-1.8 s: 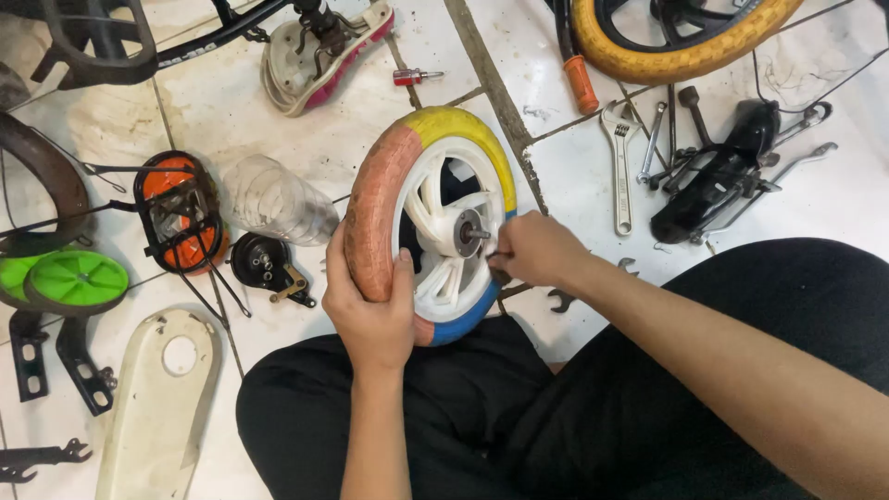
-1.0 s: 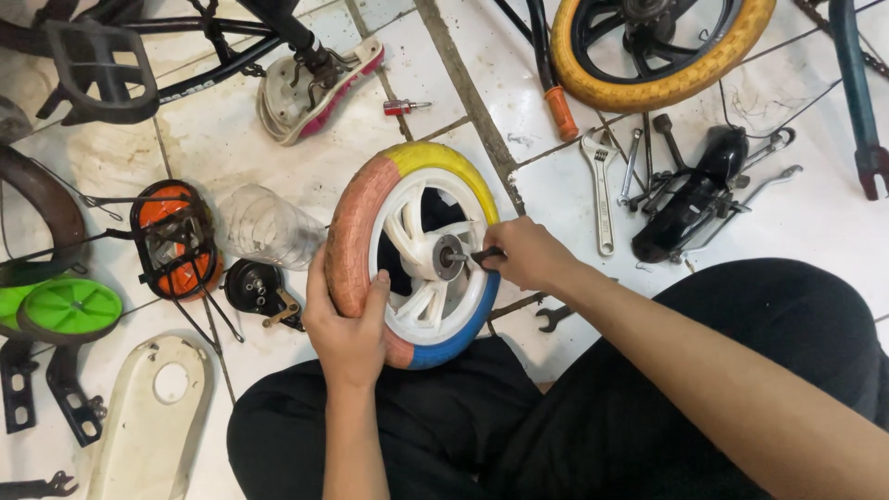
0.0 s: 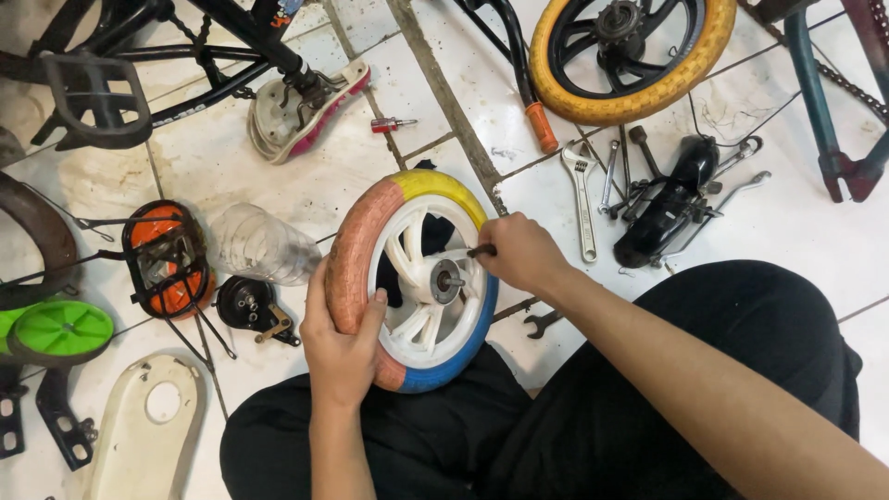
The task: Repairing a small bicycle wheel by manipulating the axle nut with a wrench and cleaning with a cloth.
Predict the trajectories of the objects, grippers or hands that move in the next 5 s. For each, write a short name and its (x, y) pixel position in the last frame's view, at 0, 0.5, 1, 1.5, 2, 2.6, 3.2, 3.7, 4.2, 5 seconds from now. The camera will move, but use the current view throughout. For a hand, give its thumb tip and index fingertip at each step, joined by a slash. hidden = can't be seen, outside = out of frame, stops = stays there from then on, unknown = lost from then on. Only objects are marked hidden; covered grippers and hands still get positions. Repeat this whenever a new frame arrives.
small white wheel with multicolored tire: (413, 281) (409, 282) (409, 285) (421, 284) (423, 280) (406, 260) (410, 271) (408, 269) (407, 268) (414, 266)
small dark scrubbing pad: (482, 251) (480, 240) (478, 238) (488, 250) (486, 250) (482, 219) (471, 232) (462, 234) (465, 228) (469, 234)
left hand: (376, 295)/(331, 254) (377, 294)/(330, 253) (381, 297)/(338, 253) (398, 305)/(358, 249) (407, 311)/(367, 251) (386, 304)/(342, 258) (405, 328)/(379, 294) (402, 332)/(379, 312) (394, 327)/(371, 307) (402, 329)/(376, 313)
right hand: (484, 258)/(485, 251) (478, 250)/(481, 233) (476, 247)/(482, 235) (483, 253)/(496, 245) (481, 249)/(494, 246) (480, 223)/(473, 218) (465, 236)/(458, 226) (456, 235)/(449, 226) (461, 223)/(455, 217) (468, 227)/(459, 227)

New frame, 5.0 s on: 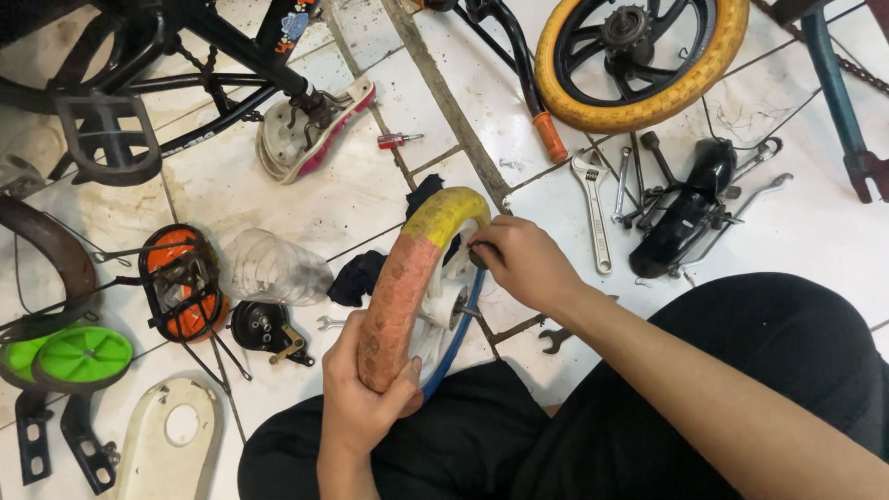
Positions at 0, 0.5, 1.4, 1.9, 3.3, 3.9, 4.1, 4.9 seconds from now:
small dark scrubbing pad: (479, 256) (475, 273) (473, 265) (467, 264) (458, 273) (455, 277) (465, 260) (474, 259)
right hand: (478, 249)/(469, 248) (461, 278)/(447, 271) (464, 269)/(455, 260) (466, 263)/(457, 262) (466, 274)/(451, 271) (463, 281)/(448, 282) (478, 262)/(459, 262) (477, 258)/(465, 260)

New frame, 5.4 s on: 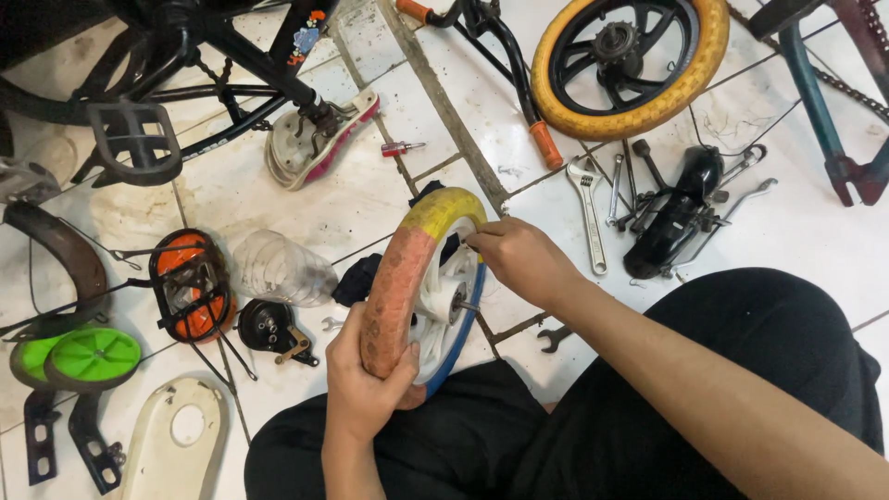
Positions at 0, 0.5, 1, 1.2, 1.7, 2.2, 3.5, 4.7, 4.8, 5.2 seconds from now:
small white wheel with multicolored tire: (424, 294) (430, 301) (431, 307) (430, 304) (415, 302) (409, 315) (413, 316) (403, 310) (402, 310) (388, 317)
small dark scrubbing pad: (472, 244) (476, 257) (495, 259) (487, 277) (490, 257) (465, 280) (473, 287) (465, 308) (465, 297) (454, 306)
left hand: (413, 346)/(386, 337) (424, 355)/(399, 333) (418, 358)/(394, 341) (420, 356)/(393, 343) (396, 352)/(375, 324) (389, 346)/(364, 304) (344, 279)/(387, 276) (358, 319)/(355, 279) (352, 315)/(351, 273) (345, 325)/(343, 276)
right hand: (479, 246)/(466, 239) (485, 259)/(469, 255) (498, 261)/(476, 255) (487, 279)/(466, 261) (492, 258)/(484, 249) (466, 282)/(448, 264) (469, 292)/(461, 285) (470, 317)/(467, 316) (479, 309)/(472, 309) (458, 318)/(457, 313)

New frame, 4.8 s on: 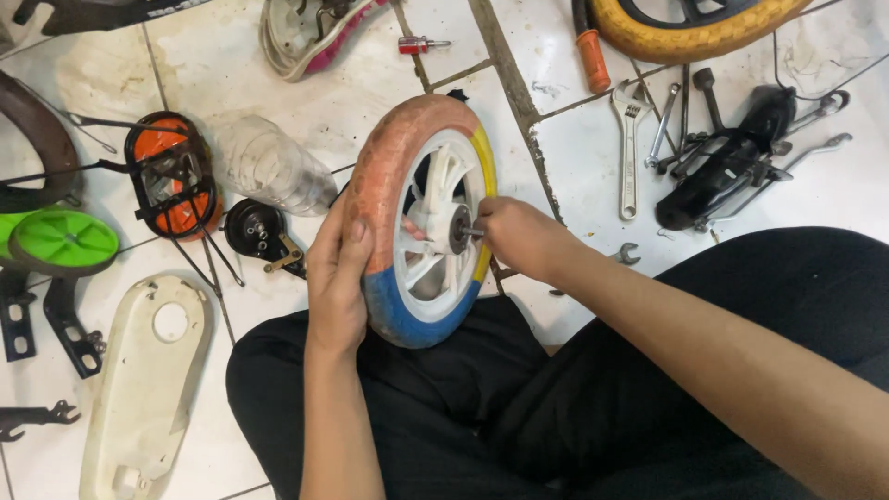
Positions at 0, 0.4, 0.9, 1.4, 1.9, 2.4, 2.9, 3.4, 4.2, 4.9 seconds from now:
small white wheel with multicolored tire: (421, 221) (405, 226) (407, 228) (419, 226) (428, 222) (428, 220) (427, 220) (430, 222) (440, 221) (440, 218)
small dark scrubbing pad: (479, 226) (468, 234) (473, 216) (478, 221) (482, 206) (483, 188) (483, 207) (490, 197) (492, 222) (490, 181)
left hand: (362, 218)/(362, 169) (352, 228)/(353, 170) (364, 227)/(361, 175) (368, 239)/(365, 171) (386, 245)/(376, 171) (387, 244)/(376, 173) (387, 244)/(379, 171) (392, 247)/(384, 169) (403, 251)/(397, 174) (403, 247)/(402, 181)
right hand: (493, 241)/(485, 240) (471, 247)/(470, 242) (477, 218)/(470, 210) (488, 232)/(480, 223) (482, 209)/(475, 205) (486, 193)/(481, 188) (484, 216)/(479, 211) (488, 202)/(486, 195) (488, 223)/(493, 216) (477, 177)/(496, 178)

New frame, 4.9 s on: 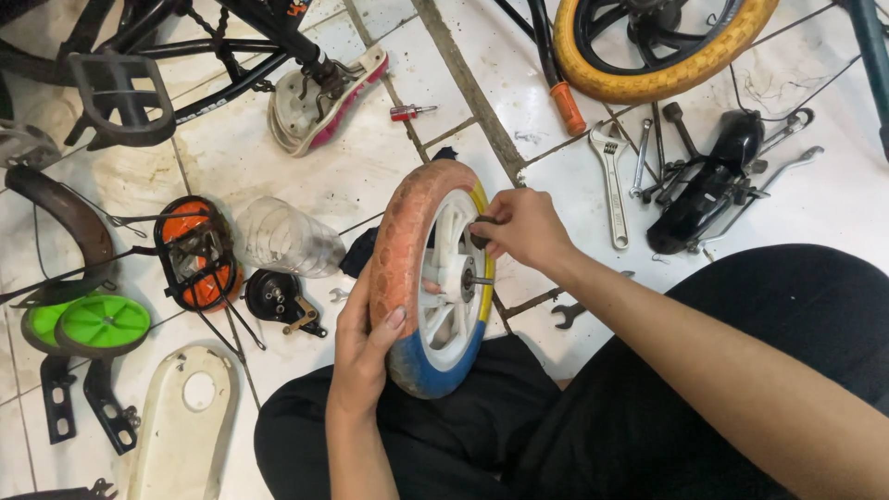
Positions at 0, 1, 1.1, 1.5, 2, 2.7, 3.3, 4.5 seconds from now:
small white wheel with multicolored tire: (433, 278) (433, 277) (433, 279) (428, 279) (421, 279) (399, 278) stops
small dark scrubbing pad: (482, 231) (484, 244) (485, 236) (487, 257) (489, 248) (483, 264) (481, 288) (478, 278)
left hand: (401, 309)/(398, 247) (398, 304)/(405, 251) (396, 304)/(400, 249) (416, 312)/(373, 239) (411, 308)/(364, 244) (356, 290)/(314, 259) (365, 286)/(319, 250) (371, 285)/(319, 244)
right hand: (470, 228)/(488, 227) (476, 244)/(487, 243) (476, 235)/(489, 236) (482, 265)/(489, 256) (485, 252)/(491, 243) (476, 274)/(471, 268) (482, 301)/(474, 290) (473, 288)/(468, 275)

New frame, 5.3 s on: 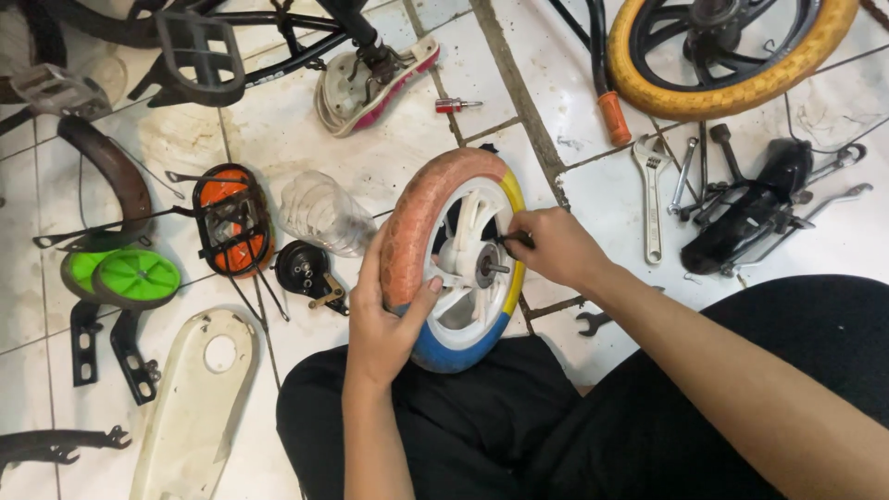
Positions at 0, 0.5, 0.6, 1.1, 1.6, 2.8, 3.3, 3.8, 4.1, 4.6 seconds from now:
small dark scrubbing pad: (515, 240) (513, 259) (514, 239) (516, 222) (520, 228) (521, 257) (516, 259) (520, 243) (514, 250) (519, 239)
left hand: (438, 280)/(391, 213) (436, 283)/(392, 215) (436, 284)/(391, 215) (438, 291)/(396, 219) (441, 289)/(402, 213) (450, 290)/(411, 215) (447, 286)/(404, 215) (440, 290)/(394, 220) stops
right hand: (511, 247)/(510, 235) (512, 267)/(508, 257) (511, 246)/(508, 240) (512, 224)/(520, 217) (515, 227)/(522, 225) (512, 264)/(526, 258) (514, 262)/(521, 258) (515, 241)/(527, 236) (512, 250)/(514, 243) (518, 237)/(525, 233)

